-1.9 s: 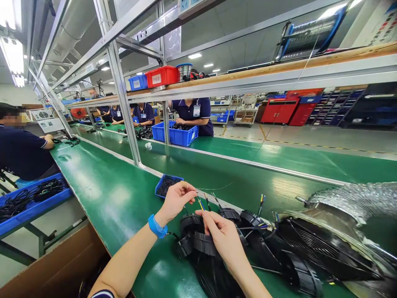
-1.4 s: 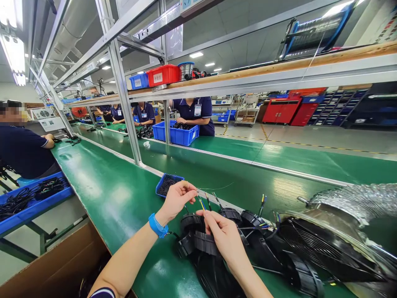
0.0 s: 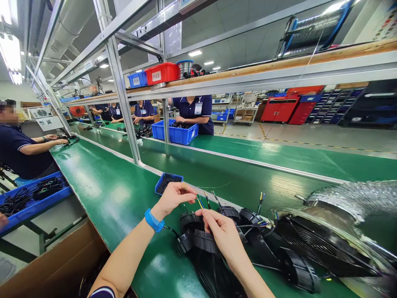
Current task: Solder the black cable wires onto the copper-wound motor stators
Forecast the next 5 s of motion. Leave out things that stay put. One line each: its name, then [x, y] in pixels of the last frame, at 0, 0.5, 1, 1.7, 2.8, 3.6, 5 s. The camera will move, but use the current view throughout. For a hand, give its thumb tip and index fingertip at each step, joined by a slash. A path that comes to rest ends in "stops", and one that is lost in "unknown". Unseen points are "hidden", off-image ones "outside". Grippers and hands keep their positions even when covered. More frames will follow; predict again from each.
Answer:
bundle of black cables with round caps: [208, 248] [209, 248] [209, 249] [210, 249] [194, 240] [214, 254] [218, 248]
left hand: [198, 197]/[196, 194] [197, 197]/[194, 194] [195, 200]/[193, 197] [194, 200]/[192, 197] [193, 205]/[195, 207] [198, 200]/[196, 203] unknown
right hand: [202, 209]/[195, 217] [201, 210]/[194, 218] [201, 210]/[194, 219] [200, 211]/[194, 219] [196, 219]/[194, 221] [199, 213]/[191, 221] [201, 214]/[192, 215]

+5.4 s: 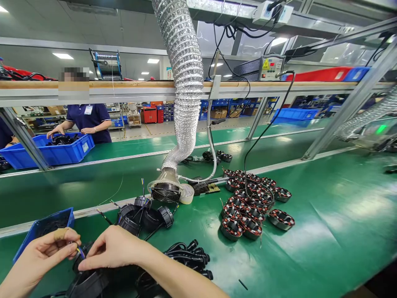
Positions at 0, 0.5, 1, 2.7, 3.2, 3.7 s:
small blue bin of black sleeves: [46, 231] [46, 231] [46, 231] outside outside [41, 52]
bundle of black cables with round caps: [99, 272] [106, 275] [109, 295] [119, 246] [119, 246] hidden
left hand: [76, 243]/[75, 237] [78, 256]/[83, 240] [56, 291]/[72, 266] outside unknown
right hand: [77, 274]/[84, 268] [78, 273]/[80, 276] [63, 294]/[70, 293] unknown

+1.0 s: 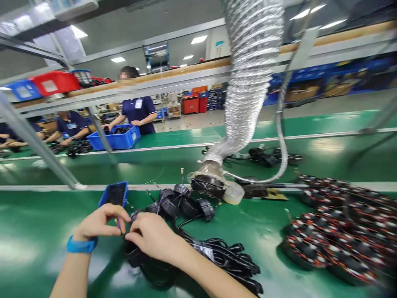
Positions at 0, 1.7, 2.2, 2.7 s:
small blue bin of black sleeves: [115, 196] [71, 76] [90, 68] [115, 58]
bundle of black cables with round caps: [155, 252] [162, 220] [162, 220] hidden
left hand: [121, 233]/[129, 222] [47, 73]/[53, 83] unknown

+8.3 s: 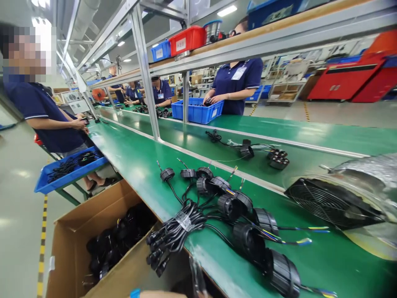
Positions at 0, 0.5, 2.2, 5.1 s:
strip of clear plastic wrap: hidden [158, 212] [94, 252] [202, 121]

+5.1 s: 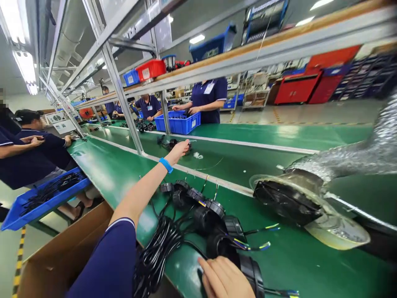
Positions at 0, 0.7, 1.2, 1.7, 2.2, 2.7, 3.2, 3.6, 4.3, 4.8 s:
bundle of black cables with round caps: [177, 228] [178, 228] [150, 185] [144, 183] [146, 184] [153, 184] [149, 185] [149, 185] [147, 178] [155, 189]
left hand: [188, 140]/[190, 144] [164, 263]/[165, 221] [138, 196]/[138, 181] [134, 190]/[132, 184] [150, 199]/[146, 196] [150, 175]/[154, 161] [132, 159]/[129, 155] [137, 158]/[131, 154] [143, 173]/[144, 165] [148, 183]/[148, 183]
right hand: [210, 270]/[195, 261] [187, 262]/[180, 247] [163, 213]/[158, 207] [166, 213]/[163, 208] stops

